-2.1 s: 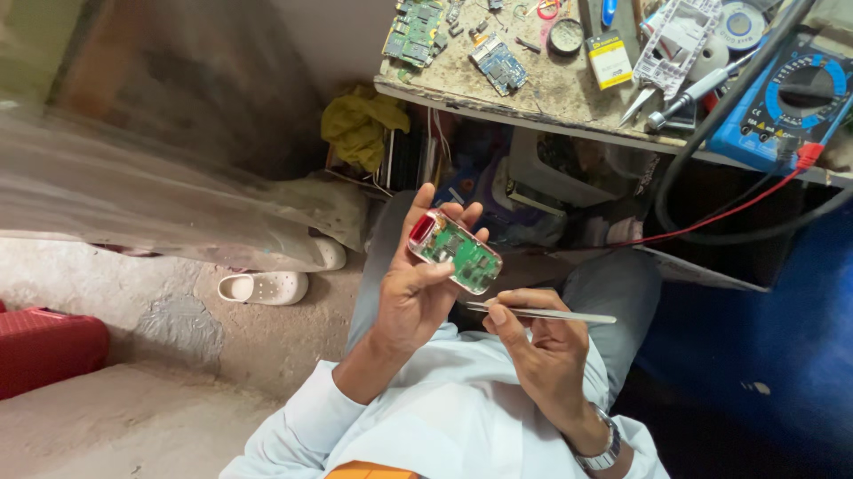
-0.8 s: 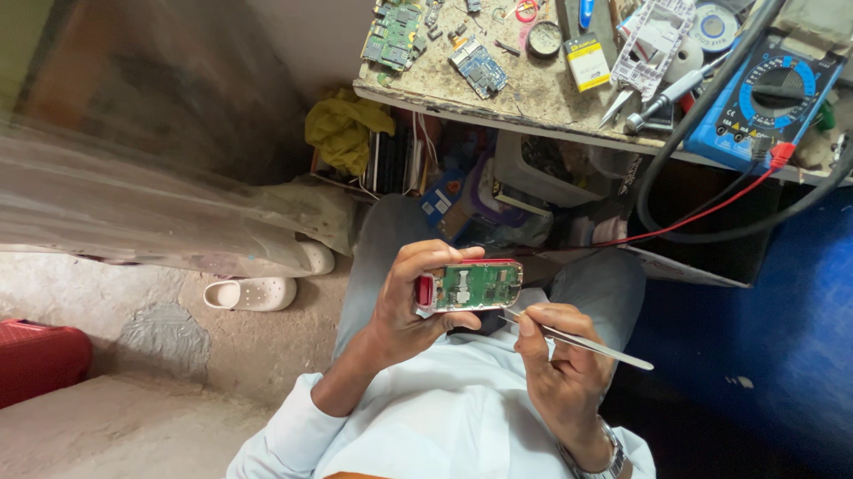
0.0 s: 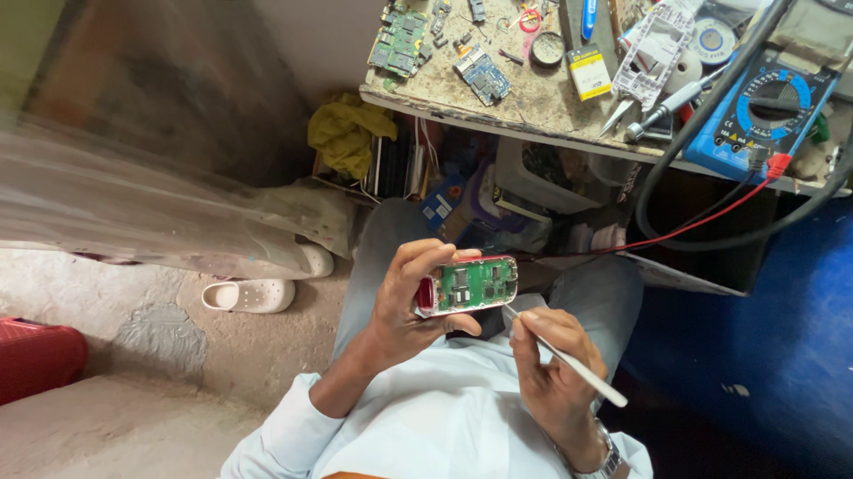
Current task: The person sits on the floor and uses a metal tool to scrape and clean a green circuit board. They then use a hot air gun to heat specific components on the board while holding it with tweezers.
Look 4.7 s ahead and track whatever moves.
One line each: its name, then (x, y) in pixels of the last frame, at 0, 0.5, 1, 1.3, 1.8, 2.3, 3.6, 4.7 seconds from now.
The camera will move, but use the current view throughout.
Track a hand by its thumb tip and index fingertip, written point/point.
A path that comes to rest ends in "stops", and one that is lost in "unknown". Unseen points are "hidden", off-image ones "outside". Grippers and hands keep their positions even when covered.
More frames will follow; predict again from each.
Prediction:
metal tweezers: (566, 357) (583, 371) (584, 365) (573, 352) (574, 342) (556, 332) (635, 359) (543, 346)
right hand: (513, 326)/(528, 315) (530, 335)/(546, 324) (529, 336)/(541, 322) (514, 335)/(524, 318) (514, 332)/(519, 316) (500, 328)/(505, 313) (601, 347)/(575, 334) (509, 319)/(514, 306)

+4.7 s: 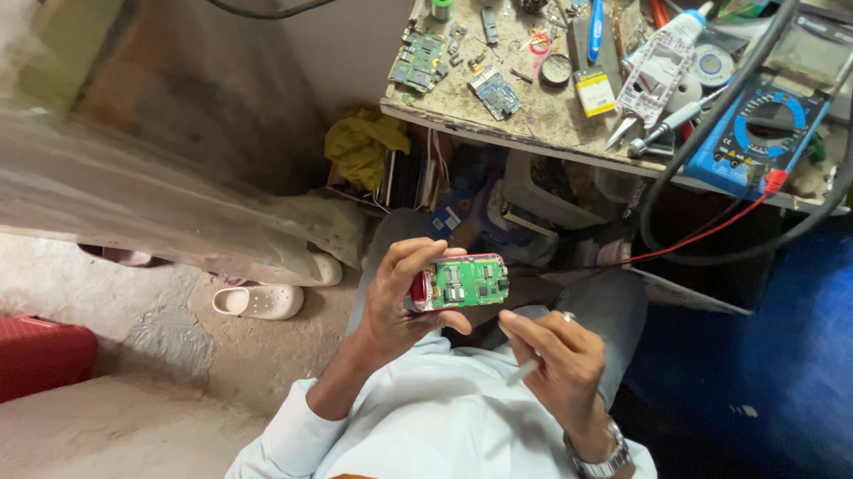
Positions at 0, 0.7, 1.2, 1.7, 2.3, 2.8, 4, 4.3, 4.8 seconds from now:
green circuit board: (469, 283) (456, 264) (462, 273) (497, 296) (571, 286) (675, 319) (584, 291) (561, 281) (541, 290)
red and white phone casing: (456, 282) (443, 265) (450, 270) (487, 298) (478, 275) (650, 50) (651, 34) stops
metal tweezers: (540, 357) (821, 406) (757, 358) (564, 297) (636, 291) (722, 351) (651, 315) (664, 323) (665, 353)
left hand: (469, 333)/(446, 246) (466, 310)/(425, 231) (455, 318)/(428, 230) (501, 344)/(487, 269) (490, 316)/(461, 240) (668, 84)/outside (563, 297)/(569, 289) (540, 284)/(539, 288) (522, 294)/(521, 297)
right hand: (507, 329)/(512, 315) outside (729, 342)/(721, 341) (527, 298)/(524, 290) (614, 299)/(597, 302) (707, 345)/(681, 345) (620, 311)/(604, 319) (655, 319)/(624, 321) (654, 349)/(632, 336)

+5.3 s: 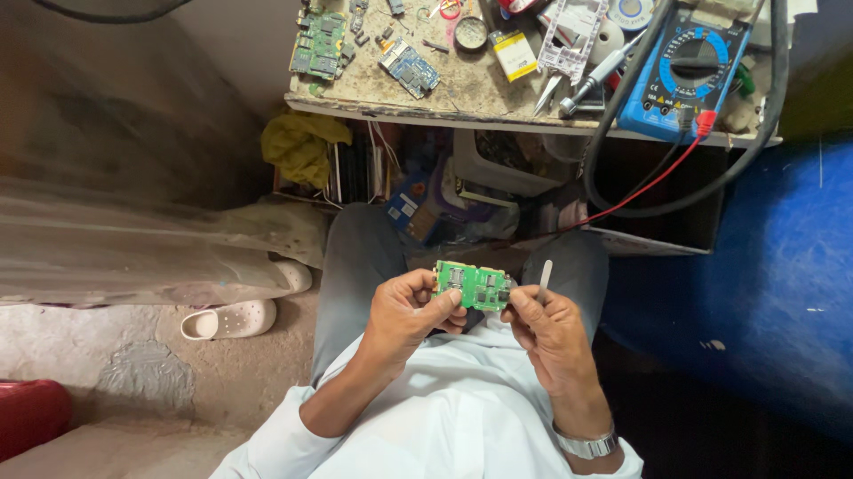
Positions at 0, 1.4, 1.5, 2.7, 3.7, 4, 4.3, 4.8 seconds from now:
green circuit board: (472, 286) (350, 178) (348, 180) (362, 108) (356, 98) (355, 90) stops
metal tweezers: (542, 289) (482, 118) (466, 105) (507, 143) (518, 143) (500, 129) (447, 78) (504, 117)
small blue circuit board: (409, 69) (409, 69) (409, 69) (409, 69) (409, 69) (409, 69) (417, 67) (431, 77)
left hand: (455, 293)/(457, 293) (331, 198)/(338, 187) (331, 202)/(337, 191) (359, 124)/(313, 82) (414, 137)/(418, 113) (409, 124)/(395, 102) (385, 135)/(371, 103) (415, 232)/(414, 204)
right hand: (522, 293)/(507, 301) (456, 116)/(463, 98) (444, 108)/(456, 90) (489, 134)/(503, 102) (513, 162)/(522, 131) (485, 132)/(494, 107) (426, 105)/(447, 68) (489, 119)/(501, 110)

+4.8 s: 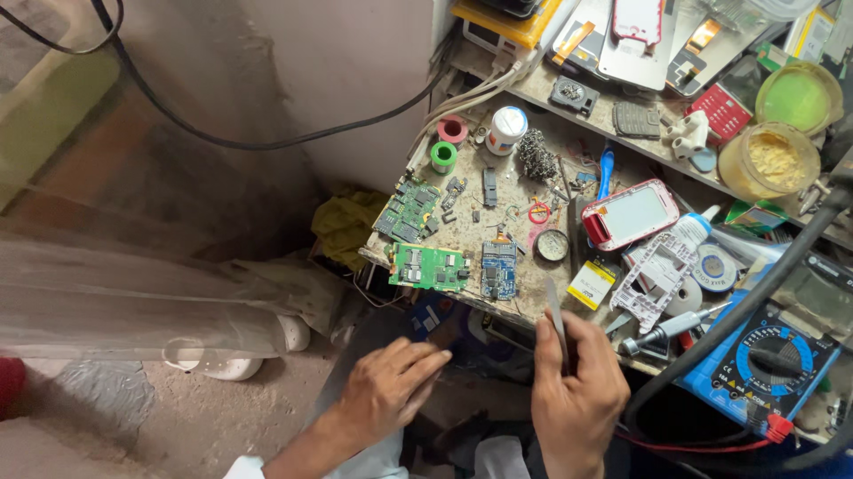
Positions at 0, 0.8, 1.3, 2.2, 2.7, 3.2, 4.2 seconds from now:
metal tweezers: (558, 326) (564, 349) (563, 349) (564, 336) (560, 307) (531, 206) (514, 193)
left hand: (431, 380)/(440, 355) (397, 387)/(395, 339) (396, 387)/(393, 341) (396, 386)/(395, 340) (397, 386)/(395, 337) stops
right hand: (543, 323)/(557, 316) (554, 360)/(573, 342) (555, 352)/(573, 335) (564, 347)/(574, 333) (559, 320)/(576, 308) (534, 238)/(538, 214) (560, 282)/(575, 277)

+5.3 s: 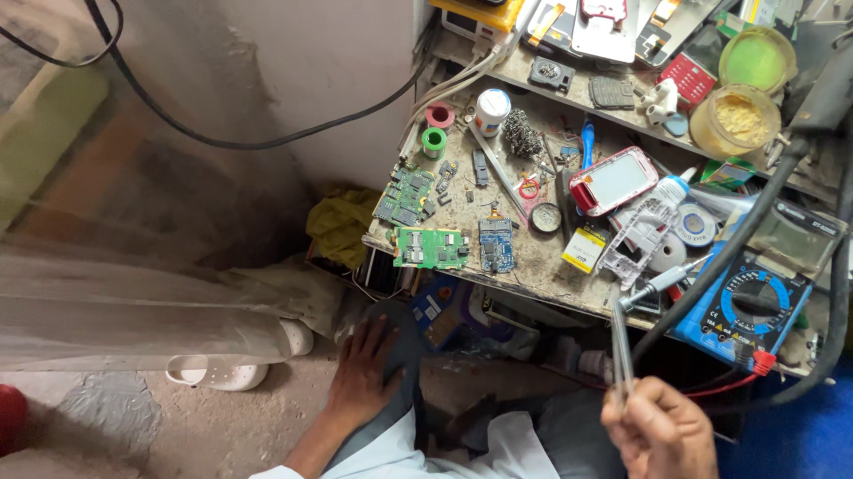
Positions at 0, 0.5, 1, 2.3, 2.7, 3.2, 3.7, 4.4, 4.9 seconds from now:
metal tweezers: (622, 359) (447, 394) (554, 347) (552, 263) (550, 261) (550, 266) (556, 267) (573, 267) (579, 278)
left hand: (403, 372)/(396, 327) (445, 391)/(461, 391) (425, 378)/(424, 350) (398, 389)/(392, 345) stops
right hand: (630, 400)/(630, 414) (444, 449)/(461, 454) (521, 355)/(519, 343) (526, 266)/(529, 255) (529, 262)/(530, 255) (525, 269)/(528, 258) (525, 270)/(528, 260) (539, 265)/(541, 258) (547, 271)/(548, 265)

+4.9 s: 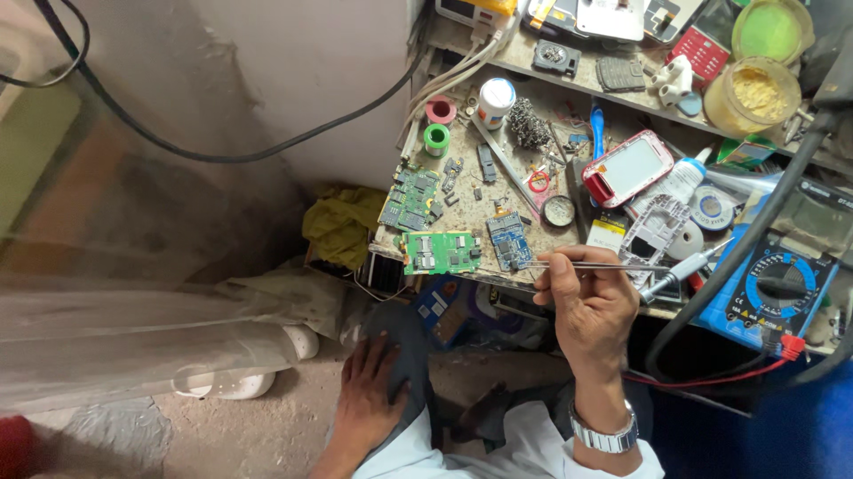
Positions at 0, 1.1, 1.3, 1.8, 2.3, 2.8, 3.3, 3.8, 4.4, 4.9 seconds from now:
metal tweezers: (594, 266) (590, 262) (593, 263) (595, 261) (575, 254) (574, 240) (582, 227) (586, 236) (592, 250) (581, 258)
left hand: (408, 385)/(398, 344) (407, 384)/(397, 343) (409, 385)/(399, 343) (407, 385)/(397, 344) (404, 382)/(393, 341) (411, 378)/(400, 332) (410, 377)/(397, 334) (411, 379)/(398, 336) (425, 294)/(419, 237) (436, 276)/(473, 218)
right hand: (558, 260)/(558, 254) (545, 261)/(546, 254) (548, 260)/(548, 255) (544, 254)/(547, 254) (530, 252)/(529, 249) (527, 242)/(526, 236) (543, 231)/(534, 226) (547, 233)/(544, 228) (549, 248)/(547, 243) (537, 257)/(540, 245)

